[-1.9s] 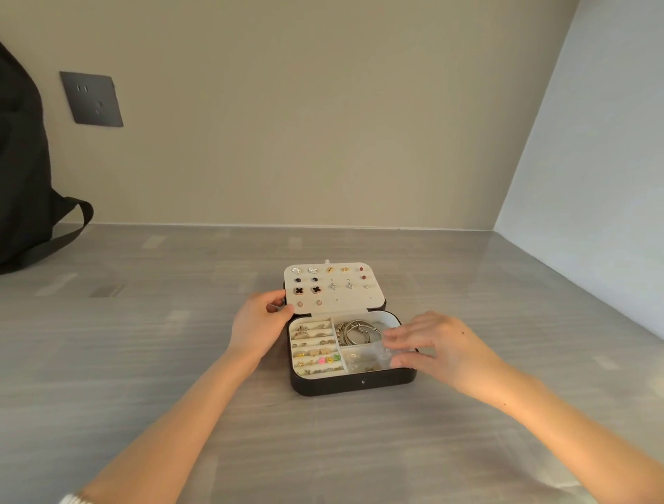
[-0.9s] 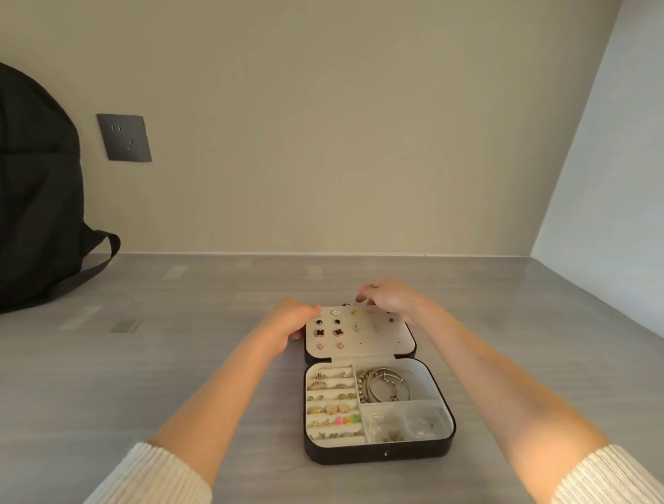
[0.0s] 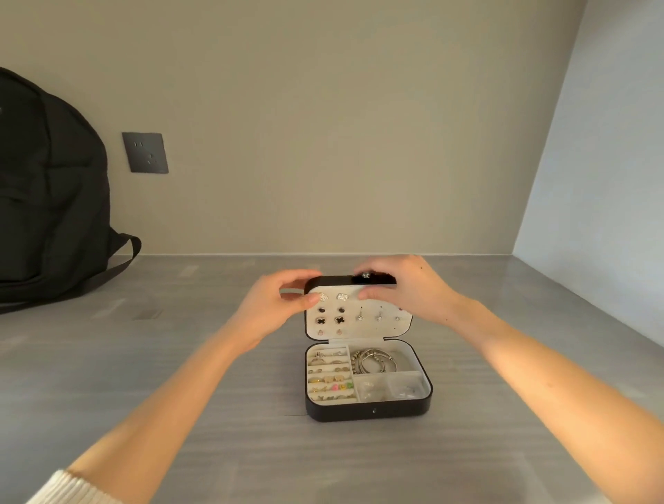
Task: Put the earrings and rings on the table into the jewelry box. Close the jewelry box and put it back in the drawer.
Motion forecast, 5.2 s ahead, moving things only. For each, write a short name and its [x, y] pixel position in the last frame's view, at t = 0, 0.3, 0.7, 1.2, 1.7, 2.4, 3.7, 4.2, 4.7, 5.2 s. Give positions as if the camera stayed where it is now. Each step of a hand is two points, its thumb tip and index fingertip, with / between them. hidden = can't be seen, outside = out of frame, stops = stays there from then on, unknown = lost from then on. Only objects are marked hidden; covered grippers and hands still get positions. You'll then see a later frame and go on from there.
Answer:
black jewelry box: [365, 358] [363, 376] [357, 375] [355, 378] [353, 376] [363, 381] [361, 377] [364, 376] [367, 372] [368, 329]
left hand: [319, 297]/[324, 273] [320, 369]/[335, 345] [317, 401]/[330, 385] [332, 397]/[324, 404] [330, 397]/[323, 404] [322, 373]/[324, 369] [338, 371]/[329, 344] [352, 403]/[351, 353] [326, 420]/[337, 356] [351, 340]/[348, 298]
right hand: [356, 293]/[352, 277] [370, 354]/[366, 344] [390, 386]/[365, 382] [366, 409]/[368, 411] [365, 404]/[349, 348] [373, 410]/[368, 347] [371, 407]/[370, 360] [378, 415]/[385, 396] [387, 379]/[386, 393] [387, 305]/[382, 314]

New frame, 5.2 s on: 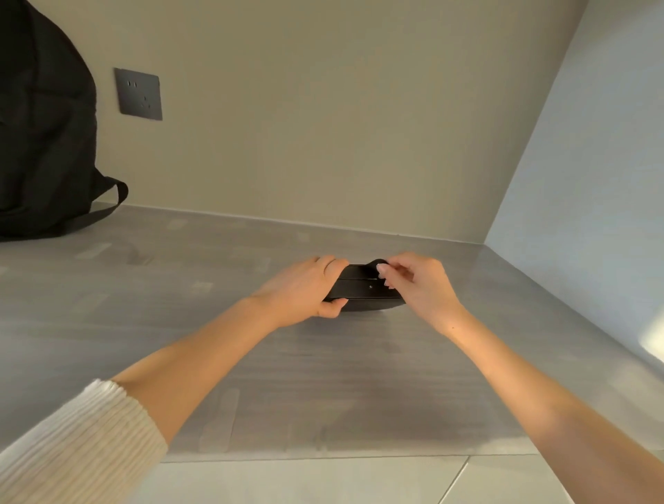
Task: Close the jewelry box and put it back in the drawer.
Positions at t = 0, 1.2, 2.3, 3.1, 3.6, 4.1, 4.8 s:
black jewelry box: [363, 286] [370, 287] outside outside outside outside outside
left hand: [346, 294]/[345, 257] [364, 317]/[373, 285] outside outside outside unknown
right hand: [383, 265]/[377, 272] [399, 275]/[396, 272] outside outside outside outside outside

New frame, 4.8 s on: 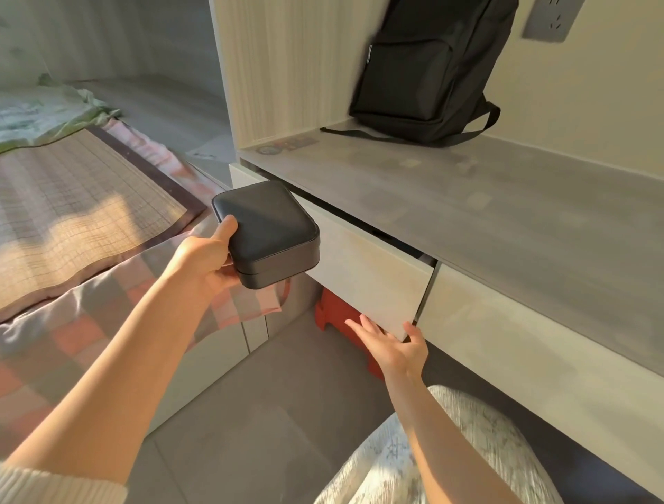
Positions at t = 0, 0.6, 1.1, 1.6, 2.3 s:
black jewelry box: [268, 232] [292, 233] [297, 241] [325, 249] [328, 299]
white-fronted drawer: [337, 260] [346, 271] [292, 304] [276, 299] [276, 299]
left hand: [237, 217]/[242, 230] [260, 213]/[260, 228] [270, 218]/[268, 238] [309, 227]/[307, 244] [297, 300]/[289, 308]
right hand: [393, 316]/[375, 311] [400, 316]/[383, 310] [345, 392]/[313, 399] [379, 232]/[392, 258] [337, 286]/[349, 274]

